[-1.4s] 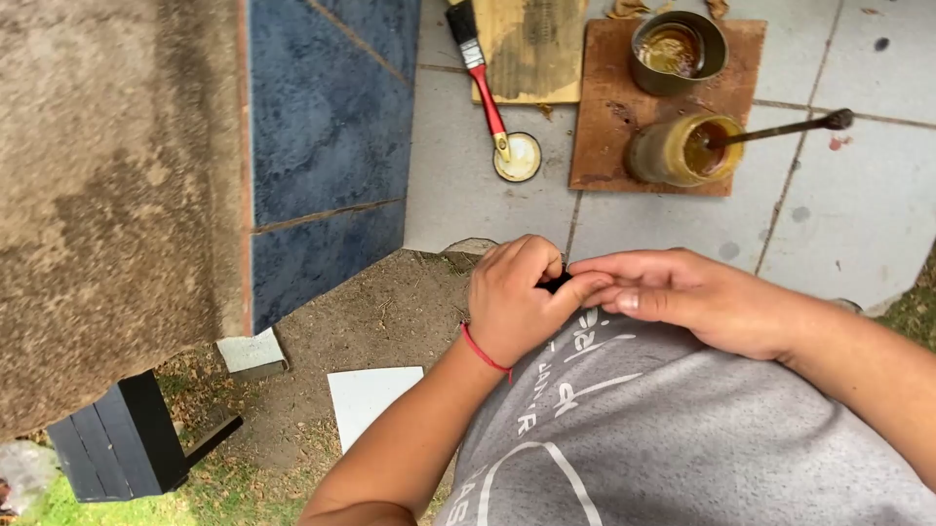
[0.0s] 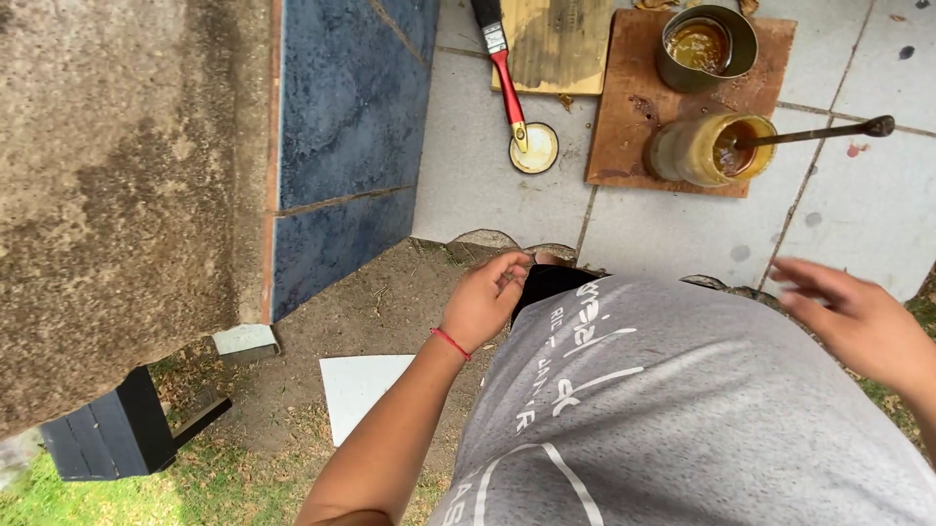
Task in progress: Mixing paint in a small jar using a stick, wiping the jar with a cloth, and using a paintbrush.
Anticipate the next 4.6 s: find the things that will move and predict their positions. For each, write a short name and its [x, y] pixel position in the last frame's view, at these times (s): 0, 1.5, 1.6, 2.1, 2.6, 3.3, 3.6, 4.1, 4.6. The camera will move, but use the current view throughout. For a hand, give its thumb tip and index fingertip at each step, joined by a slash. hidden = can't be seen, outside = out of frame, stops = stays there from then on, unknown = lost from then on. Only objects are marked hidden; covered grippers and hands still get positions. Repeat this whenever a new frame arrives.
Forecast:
left hand: [520, 279]/[529, 263] [706, 208]/[679, 101] [703, 204]/[679, 102] [601, 253]/[609, 235] [573, 240]/[572, 187] [578, 214]/[578, 151] [579, 191]/[588, 122] [574, 214]/[611, 151] [803, 286]/[806, 232]
right hand: [783, 294]/[773, 259] [697, 389]/[715, 354] [708, 394]/[732, 360] [900, 358]/[901, 313] [838, 319]/[836, 285] [848, 351]/[847, 319] [847, 350]/[849, 313] [859, 361]/[857, 329] outside

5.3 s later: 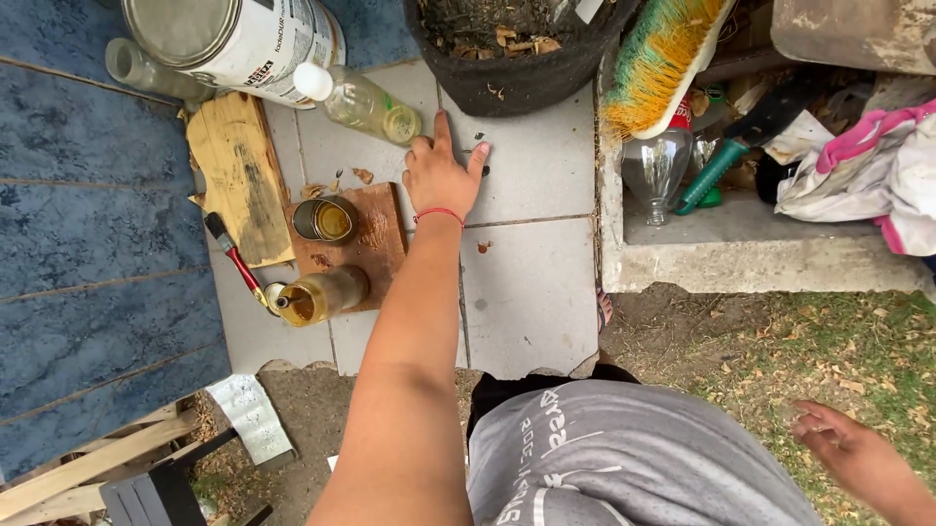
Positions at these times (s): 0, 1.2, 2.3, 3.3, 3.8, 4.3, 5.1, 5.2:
white cloth with pink trim: [866, 172] [866, 172] [866, 172] [866, 172] [866, 172] [765, 190] [637, 212] [634, 222]
left hand: [484, 142]/[439, 114] [473, 329]/[512, 232] [560, 253]/[554, 177] [549, 297]/[559, 235] [536, 360]/[533, 298] [604, 395]/[610, 324] [522, 289]/[516, 257] [505, 312]/[504, 285]
right hand: [797, 427]/[788, 403] [784, 385]/[771, 362] [801, 409]/[794, 387] [807, 402]/[796, 383] outside unknown

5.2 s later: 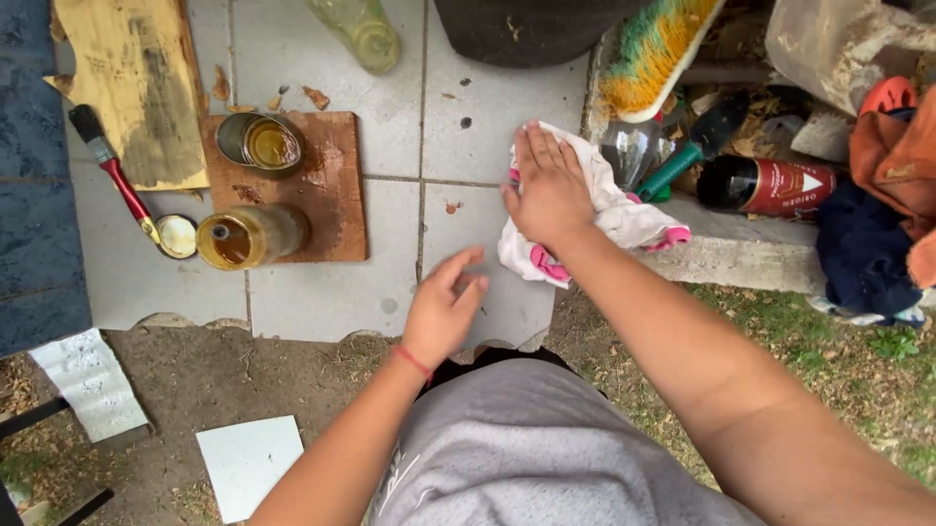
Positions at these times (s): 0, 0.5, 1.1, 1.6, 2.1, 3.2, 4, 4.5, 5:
white cloth with pink trim: [582, 207] [580, 196] [569, 301] [773, 286] outside outside [838, 332] [813, 305] [768, 370]
left hand: [483, 276]/[481, 247] [423, 330]/[428, 303] [422, 345]/[424, 317] [716, 287]/[757, 258] [846, 234]/[820, 246] [853, 143]/[868, 124] [741, 133]/[736, 184] [666, 82]/[662, 4] [724, 371]/[770, 332]
right hand: [509, 181]/[522, 133] [521, 190]/[520, 142] [503, 280]/[487, 254] [855, 217]/[788, 199] [875, 330]/[914, 270] [859, 367]/[847, 345] [688, 312]/[694, 305] [803, 321]/[790, 313] [763, 325]/[778, 328]

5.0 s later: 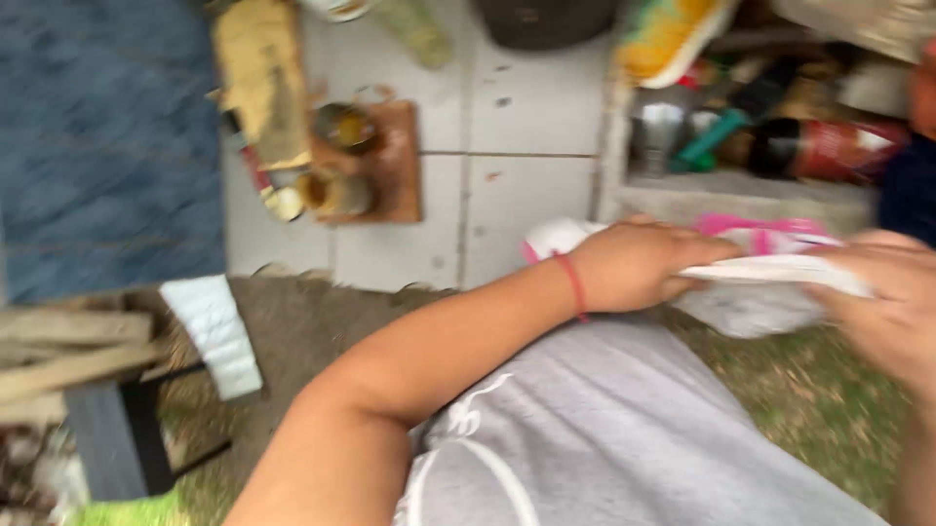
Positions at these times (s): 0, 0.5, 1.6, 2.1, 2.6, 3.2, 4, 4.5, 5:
glass jar of amber paint: [333, 194] [333, 194] [333, 193] [331, 190] [327, 199] [315, 213] [327, 197] stops
dark metal stirring stick: [312, 171] [312, 171] [319, 182] [318, 185] [314, 203] [314, 223] [314, 202] [307, 195] [310, 195]
white cloth with pink trim: [746, 275] [685, 231] [505, 200] [498, 193] [493, 175] [474, 177] [464, 168] [460, 168] [468, 178]
left hand: [709, 283]/[750, 240] [536, 249]/[544, 254] [372, 212]/[322, 173] [371, 207]/[319, 161] [377, 200]/[347, 166] [353, 219]/[344, 185] [367, 218]/[341, 175] [345, 195]/[337, 174] [369, 216]/[337, 174]
right hand: [814, 283]/[833, 287] [741, 219]/[740, 201] [390, 191]/[382, 191] [371, 201]/[364, 193] [351, 191]/[337, 185] [337, 198]/[342, 193] [354, 179]/[366, 183] [344, 179]/[332, 177] [361, 181]/[353, 176]

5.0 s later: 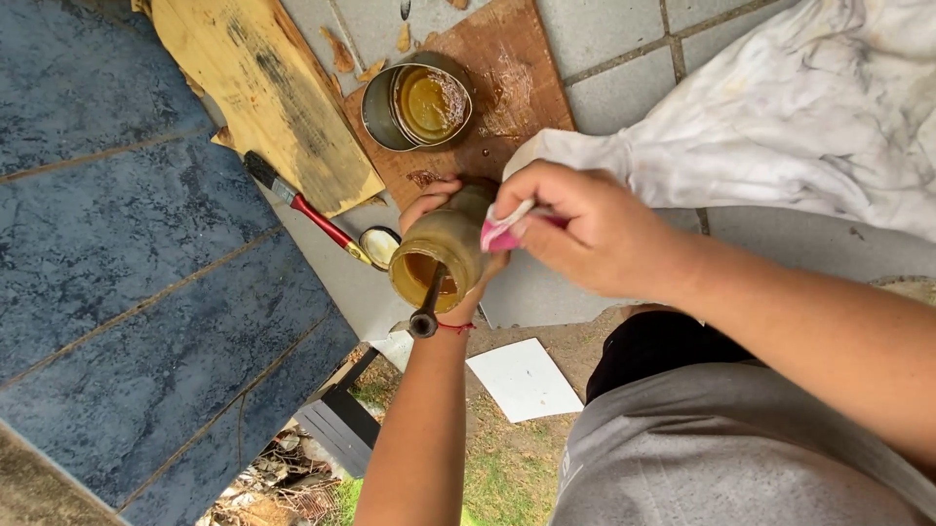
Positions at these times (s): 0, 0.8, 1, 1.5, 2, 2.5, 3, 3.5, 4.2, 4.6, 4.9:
glass jar of amber paint: [446, 251] [448, 247] [444, 254] [461, 238] [464, 243] [451, 267] [468, 245] [466, 251] [472, 239] [463, 243] [474, 249]
dark metal stirring stick: [431, 297] [432, 292] [434, 287] [471, 308] [471, 336] [466, 342] [464, 332] [457, 326] [446, 303] [434, 294] [455, 293]
white cloth with pink trim: [782, 131] [795, 151] [809, 152] [859, 121] [859, 120] [855, 138] [886, 123] outside outside outside hidden
left hand: [520, 249]/[440, 203] [502, 236]/[445, 204] [469, 213]/[449, 185] [501, 255]/[458, 177] [509, 233]/[452, 200] [501, 223]/[458, 195] [525, 255]/[466, 196] [520, 263]/[480, 185] [522, 247]/[456, 208] [535, 257]/[429, 205] [536, 264]/[446, 212]
right hand: [507, 231]/[488, 227] [488, 252]/[505, 263] [471, 215]/[489, 220] [538, 241]/[548, 245] [509, 254]/[519, 265] [441, 222]/[439, 232] [517, 251]/[537, 260] [497, 239]/[509, 237] unknown

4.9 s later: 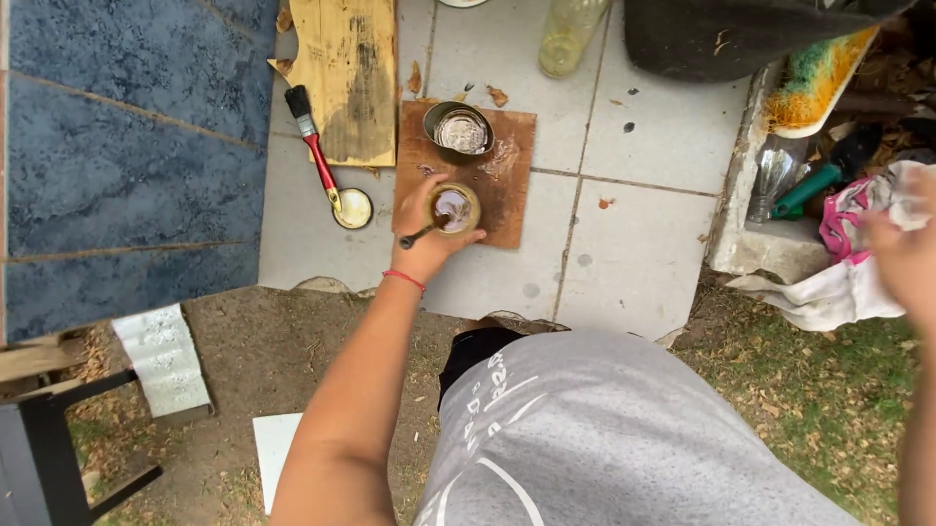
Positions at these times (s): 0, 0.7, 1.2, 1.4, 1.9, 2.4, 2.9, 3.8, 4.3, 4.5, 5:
dark metal stirring stick: [424, 232] [441, 236] [447, 216] [436, 206] [446, 193] [442, 220] [459, 199] [434, 205] [444, 201] [441, 214] [449, 222]
white cloth with pink trim: [848, 256] [804, 229] stops
left hand: [485, 234]/[450, 180] [438, 254]/[432, 153] [467, 241]/[460, 180] [467, 241]/[460, 181] [467, 240]/[458, 180] [463, 240]/[453, 180] [468, 242]/[457, 186] [463, 241]/[454, 181] stops
right hand: [866, 211]/[904, 175] [524, 320]/[537, 272] [441, 213]/[452, 221] [420, 202]/[426, 210] [438, 186]/[442, 191] [444, 229]/[452, 230] [474, 196]/[475, 207] [435, 201]/[440, 208] [444, 207]/[448, 206] [444, 204]/[451, 216] [451, 220]/[458, 230]

